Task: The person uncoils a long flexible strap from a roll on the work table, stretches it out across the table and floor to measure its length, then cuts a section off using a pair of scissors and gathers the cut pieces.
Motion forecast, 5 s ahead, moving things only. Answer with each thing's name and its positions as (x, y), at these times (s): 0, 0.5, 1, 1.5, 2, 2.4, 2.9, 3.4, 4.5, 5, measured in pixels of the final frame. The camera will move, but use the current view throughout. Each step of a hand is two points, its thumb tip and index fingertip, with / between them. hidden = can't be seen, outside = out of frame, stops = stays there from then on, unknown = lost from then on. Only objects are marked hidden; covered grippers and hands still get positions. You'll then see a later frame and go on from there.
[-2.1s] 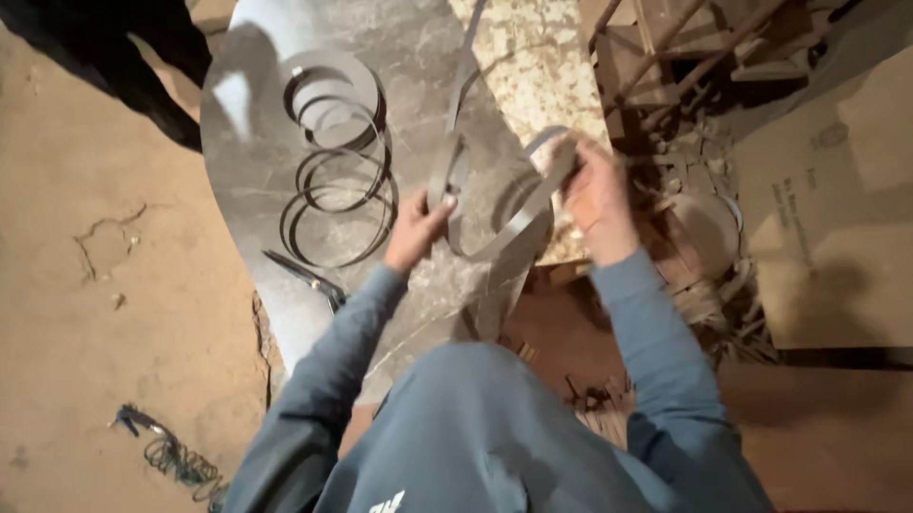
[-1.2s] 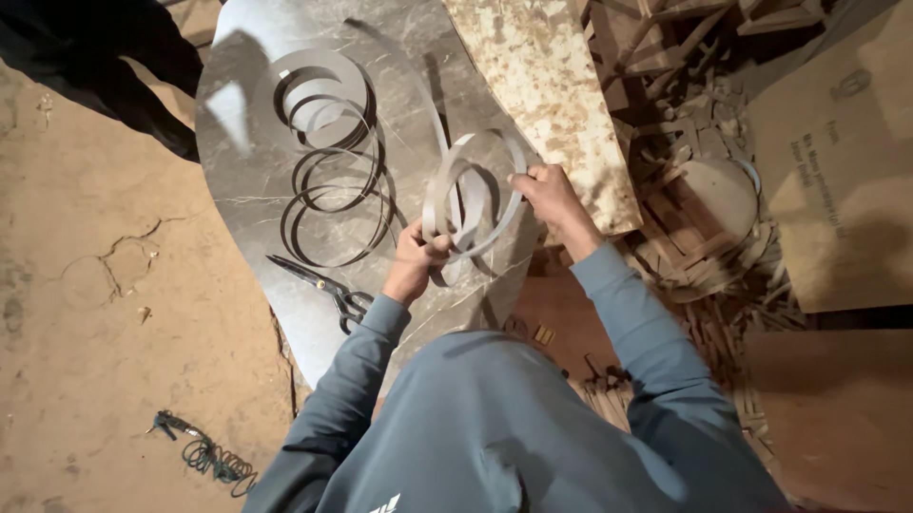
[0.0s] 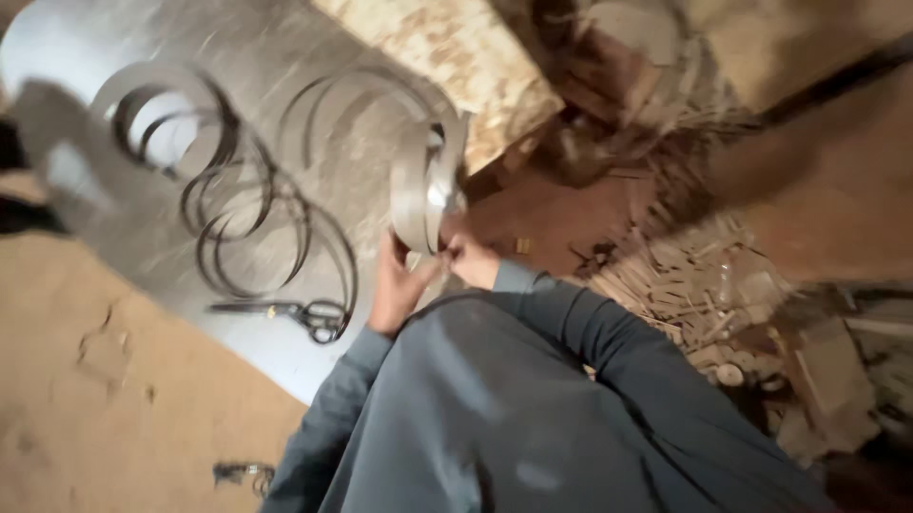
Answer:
loose grey strap length: (425, 188) (382, 206) (383, 243) (382, 247) (387, 243) (378, 236) (387, 236) (401, 230) (375, 81) (496, 71)
left hand: (444, 260)/(421, 223) (355, 228)/(354, 222) (358, 253)/(349, 241) (350, 244)/(356, 250) (354, 236)/(345, 236) (352, 230)/(354, 238) (365, 216)/(366, 230) (396, 211)/(387, 207) (311, 100)/(328, 124) (455, 69)/(462, 89)
right hand: (428, 211)/(427, 212) (407, 198)/(415, 161) (403, 223)/(394, 195) (395, 218)/(368, 195) (378, 200)/(368, 200) (379, 197)/(362, 183) (384, 211)/(354, 203) (367, 241)/(319, 178) (457, 101)/(441, 97) (502, 152)/(505, 99)

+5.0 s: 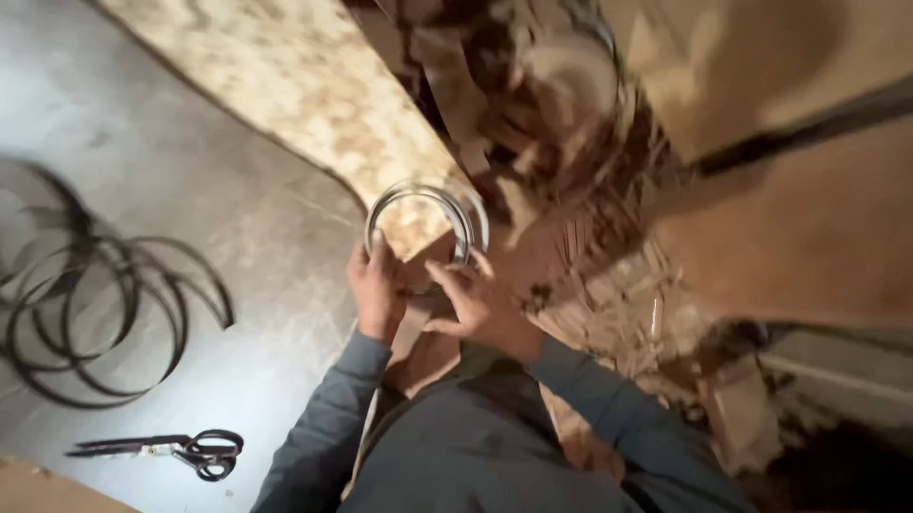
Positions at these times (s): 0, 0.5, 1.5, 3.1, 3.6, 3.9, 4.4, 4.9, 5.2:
loose grey strap length: (424, 232) (604, 130) hidden hidden hidden hidden hidden hidden hidden
grey strap roll with unwound tail: (78, 292) (78, 292) (78, 292) (76, 255) (71, 259) (182, 200) (427, 239) (334, 269) (329, 277)
large black scissors: (164, 449) (172, 434) (187, 405) (209, 408) stops
left hand: (380, 229)/(388, 248) (537, 192)/(528, 176) (248, 370)/(222, 385) (87, 217)/(73, 214) (298, 237)/(244, 196) unknown
right hand: (431, 324)/(434, 264) (589, 134)/(595, 136) (469, 137)/(469, 126) (452, 240)/(442, 224) (366, 250)/(369, 166) (401, 216)/(395, 220) (428, 272)/(433, 289) (408, 320)/(418, 336) (402, 343)/(408, 343)

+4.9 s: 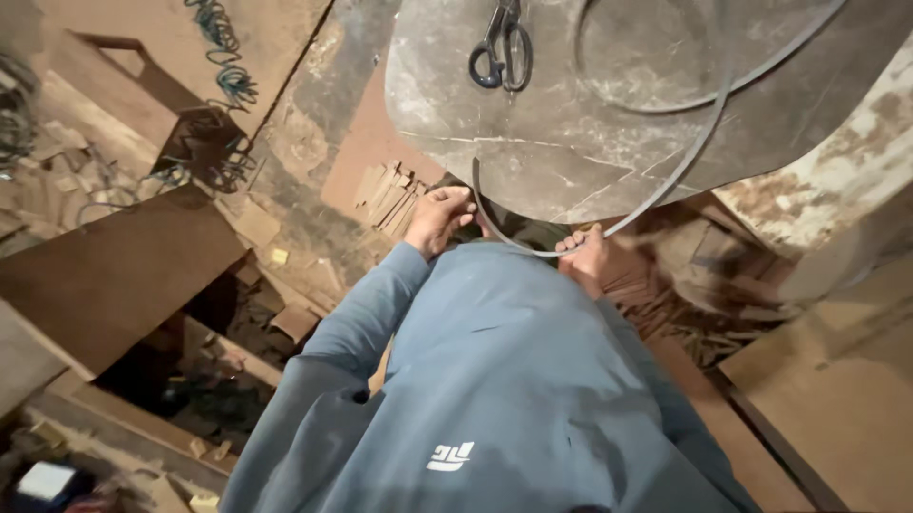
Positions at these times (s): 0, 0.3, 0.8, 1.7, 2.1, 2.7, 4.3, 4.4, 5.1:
grey strap roll with unwound tail: (685, 121) (683, 122) (681, 96) (697, 111) (687, 97) outside outside (754, 40) (784, 60)
left hand: (466, 188)/(471, 188) (474, 195)/(478, 188) (443, 171)/(447, 175) (452, 151)/(443, 151) (422, 129)/(390, 104) (420, 119)/(414, 122) (427, 113)/(410, 94) (428, 117)/(401, 91) (452, 117)/(423, 91)
right hand: (604, 205)/(590, 221) (580, 206)/(580, 212) (605, 207)/(592, 214) (606, 197)/(589, 208) (578, 207)/(561, 216) (583, 192)/(557, 199) (632, 183)/(652, 165) (662, 182)/(661, 176) (832, 142)/(845, 143)

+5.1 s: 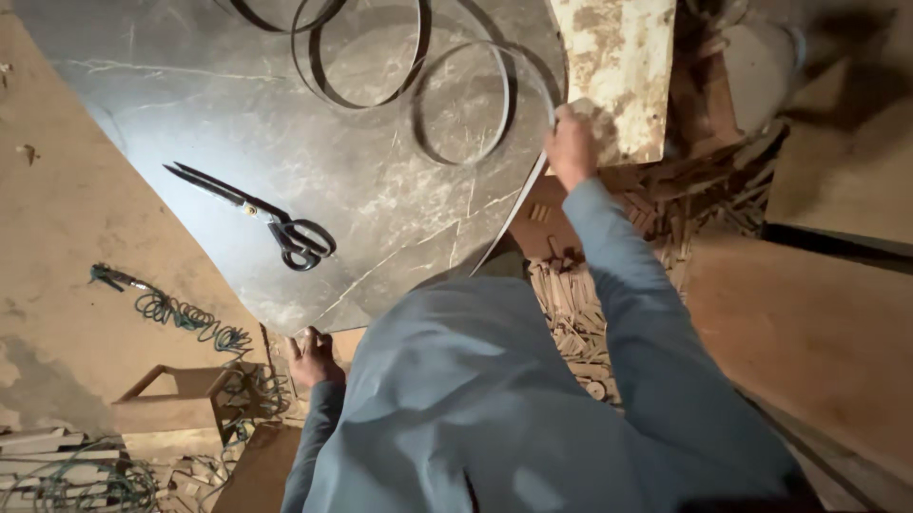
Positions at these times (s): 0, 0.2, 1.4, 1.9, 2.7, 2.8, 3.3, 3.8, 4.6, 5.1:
grey strap roll with unwound tail: (464, 93) (506, 71) (517, 46) (544, 14) (567, 79) (568, 74) (565, 40) outside outside outside
left hand: (302, 313)/(276, 310) (303, 312)/(277, 310) (300, 307)/(271, 306) (299, 309)/(270, 313) (297, 307)/(269, 312) (297, 307)/(269, 311) (299, 306)/(272, 301) (297, 298)/(268, 301) (297, 294)/(274, 293) (296, 293)/(274, 292)
right hand: (552, 103)/(560, 97) (591, 108)/(591, 108) (525, 147)/(533, 130) (545, 110)/(545, 95) (525, 139)/(533, 135) (527, 136)/(536, 130) (545, 65)/(563, 52) outside outside outside

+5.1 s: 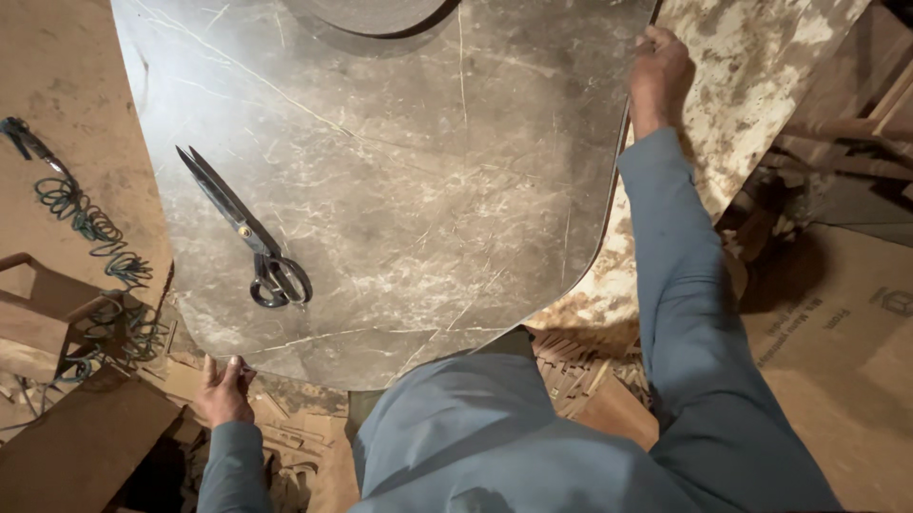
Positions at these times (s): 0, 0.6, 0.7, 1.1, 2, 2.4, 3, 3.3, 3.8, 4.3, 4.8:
grey strap roll with unwound tail: (378, 11) (607, 238) (603, 252) (593, 271) (352, 43) outside outside outside outside (431, 89) (388, 120)
left hand: (234, 339)/(211, 322) (237, 345)/(208, 325) (237, 346)/(208, 325) (236, 352)/(204, 334) (230, 357)/(200, 336) (230, 352)/(200, 331) (217, 347)/(182, 328) (214, 343)/(181, 325) (223, 337)/(194, 321) (231, 337)/(203, 320) (208, 340)/(211, 335)
right hand: (642, 23)/(651, 10) (624, 121)/(625, 110) (616, 152)/(617, 141) (554, 297)/(566, 280) (490, 331)/(490, 321) (502, 323)/(501, 325) (451, 225)/(461, 207) (348, 88)/(351, 2) (328, 55)/(345, 6) (425, 125)/(408, 93) (84, 124)/(88, 71)

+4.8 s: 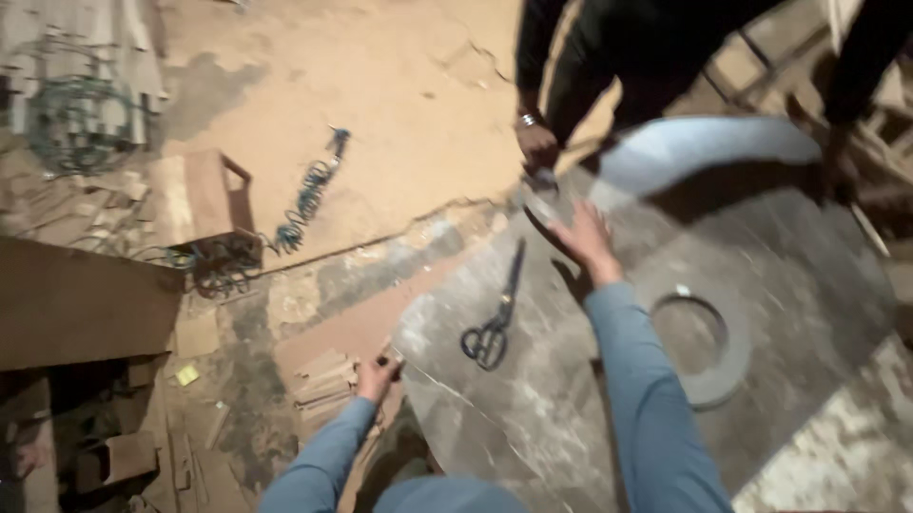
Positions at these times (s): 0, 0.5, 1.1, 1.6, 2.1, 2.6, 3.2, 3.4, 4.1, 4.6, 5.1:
grey strap roll with unwound tail: (692, 339) (673, 331) (668, 343) (668, 341) (667, 348) (635, 341) (632, 342) (635, 345) (621, 351) (599, 351) (585, 350)
left hand: (411, 344)/(407, 342) (404, 346)/(400, 352) (399, 344)/(398, 352) (404, 351)/(392, 322) (406, 356)/(395, 327) (404, 355)/(393, 324) (406, 353)/(396, 360) (405, 350)/(401, 363) (389, 349)/(396, 364) (369, 337)/(399, 356) (370, 350)/(392, 355)
right hand: (538, 216)/(555, 202) (493, 330)/(495, 316) (505, 413)/(506, 395) (483, 425)/(481, 421) (492, 423)/(490, 413) (425, 388)/(423, 372) (447, 373)/(440, 367) (450, 369)/(469, 345) (377, 391)/(367, 379) (362, 383)/(352, 360) (356, 379)/(360, 370)

